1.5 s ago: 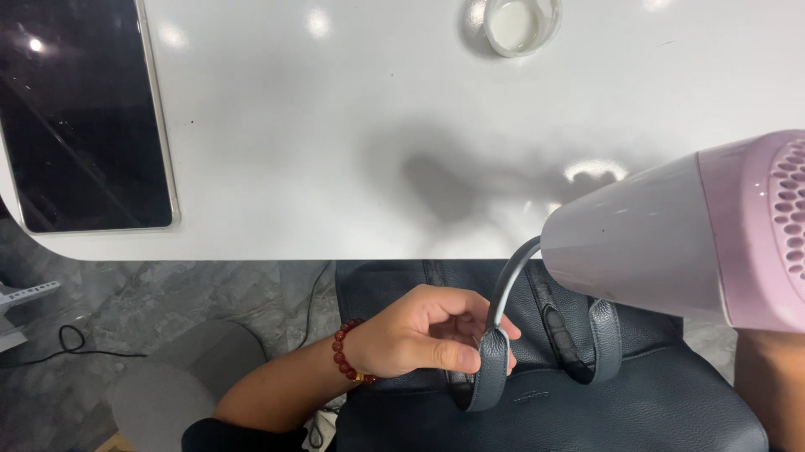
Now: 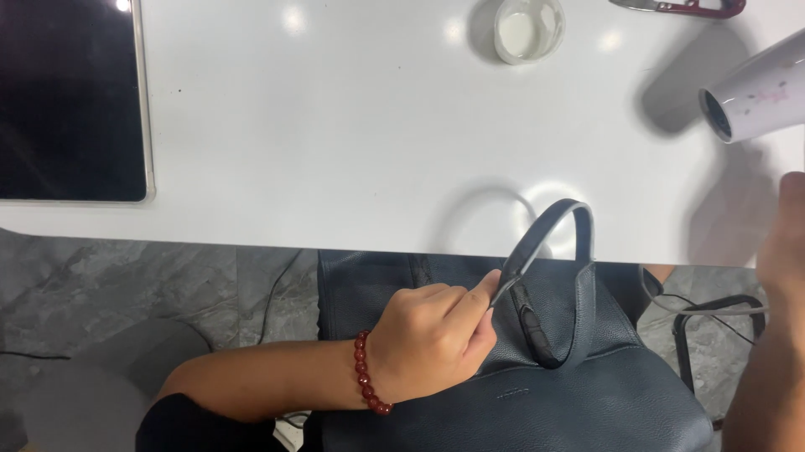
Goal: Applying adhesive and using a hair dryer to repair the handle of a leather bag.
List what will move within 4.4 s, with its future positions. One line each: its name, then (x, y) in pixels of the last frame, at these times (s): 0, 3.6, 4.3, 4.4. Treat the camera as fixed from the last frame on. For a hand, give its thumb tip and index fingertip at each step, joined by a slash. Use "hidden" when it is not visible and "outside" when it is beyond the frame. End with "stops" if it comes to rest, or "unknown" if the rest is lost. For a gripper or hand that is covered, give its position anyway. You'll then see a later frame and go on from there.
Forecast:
white and pink hair dryer: (762, 95) outside stops
wooden-handled glue applicator: hidden hidden (677, 55) (665, 70)
small clear plastic cup of adhesive: (528, 29) (528, 29) (545, 73) (545, 84)
dark leather handbag: (509, 358) (529, 349) stops
left hand: (488, 311)/(498, 276) (489, 319)/(456, 299) (516, 105)/(558, 19) (514, 108)/(557, 39)

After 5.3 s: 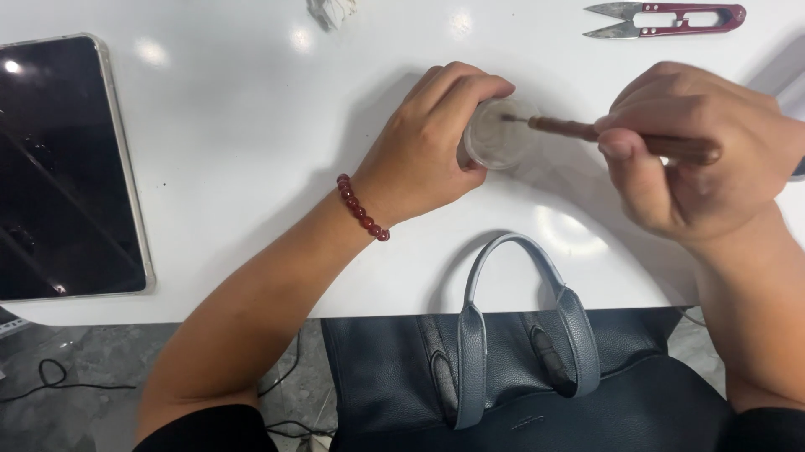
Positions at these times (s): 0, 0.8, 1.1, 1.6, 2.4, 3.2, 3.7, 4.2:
wooden-handled glue applicator: (604, 134) (574, 167) (581, 164) (603, 156) (607, 148) (604, 151) (595, 142) (600, 134)
small clear plastic cup of adhesive: (498, 133) (507, 140) (510, 142) (510, 142) (506, 147) (501, 148) stops
left hand: (485, 159)/(507, 95) (488, 165)/(513, 100) (488, 167)/(514, 103) (491, 169)/(511, 103) (488, 173)/(509, 111) (485, 175)/(498, 113) stops
right hand: (589, 135)/(608, 132) (583, 150)/(602, 157) (579, 148)/(599, 153) (595, 143)/(608, 148) (609, 140)/(619, 150) (603, 140)/(614, 137) (607, 132)/(618, 121) (604, 139)/(625, 118)

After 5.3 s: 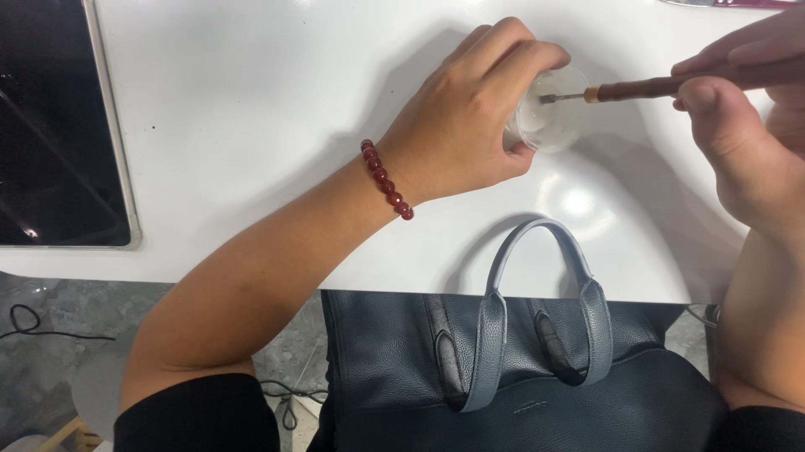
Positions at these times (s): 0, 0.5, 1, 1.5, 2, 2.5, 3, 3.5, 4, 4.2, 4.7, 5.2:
wooden-handled glue applicator: (673, 85) (668, 74) (674, 81) (666, 90) (668, 95) (668, 86) (673, 69) (719, 232) (745, 325) (721, 353) (742, 390) (693, 411)
small clear plastic cup of adhesive: (548, 110) (548, 109) (549, 110) (546, 110) (546, 111) (543, 109) (543, 90) stops
left hand: (528, 134)/(557, 68) (530, 138)/(556, 56) (530, 138)/(554, 54) (531, 137)/(552, 54) (529, 138)/(549, 54) (528, 139)/(548, 55) (507, 147)/(522, 23) (494, 335)/(468, 331) (509, 358)/(461, 367) (505, 364)/(452, 373) (496, 372)/(447, 388) (510, 375)/(469, 382)
right hand: (692, 107)/(725, 78) (693, 72)/(694, 80) (705, 88)/(742, 53) (672, 104)/(708, 84) (691, 109)/(717, 83) (711, 97)/(710, 86) (738, 74)/(723, 73) unknown

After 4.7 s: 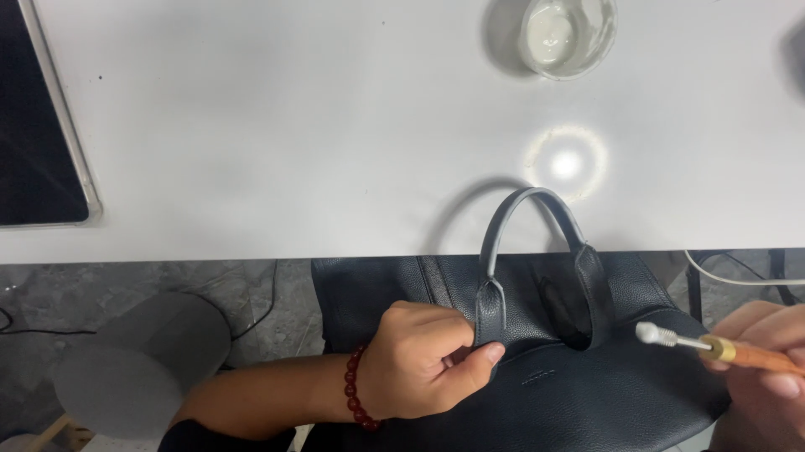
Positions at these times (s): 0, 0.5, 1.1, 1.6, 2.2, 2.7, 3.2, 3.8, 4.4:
wooden-handled glue applicator: (736, 353) (691, 378) (730, 400) (734, 399) (674, 388) (677, 374) (671, 383) (691, 361) (700, 369)
left hand: (500, 351)/(447, 368) (515, 355)/(471, 362) (522, 380)/(543, 362) (514, 368)/(522, 348) (520, 370)/(518, 343) (519, 374)/(519, 346) (521, 374)/(519, 349) stops
right hand: (784, 376)/(776, 357) (731, 403)/(759, 378) (784, 419)/outside (779, 420)/outside (716, 411)/(746, 395) (724, 407)/(751, 384) (717, 411)/(744, 393) (742, 401)/(779, 377) (742, 404)/(785, 387)

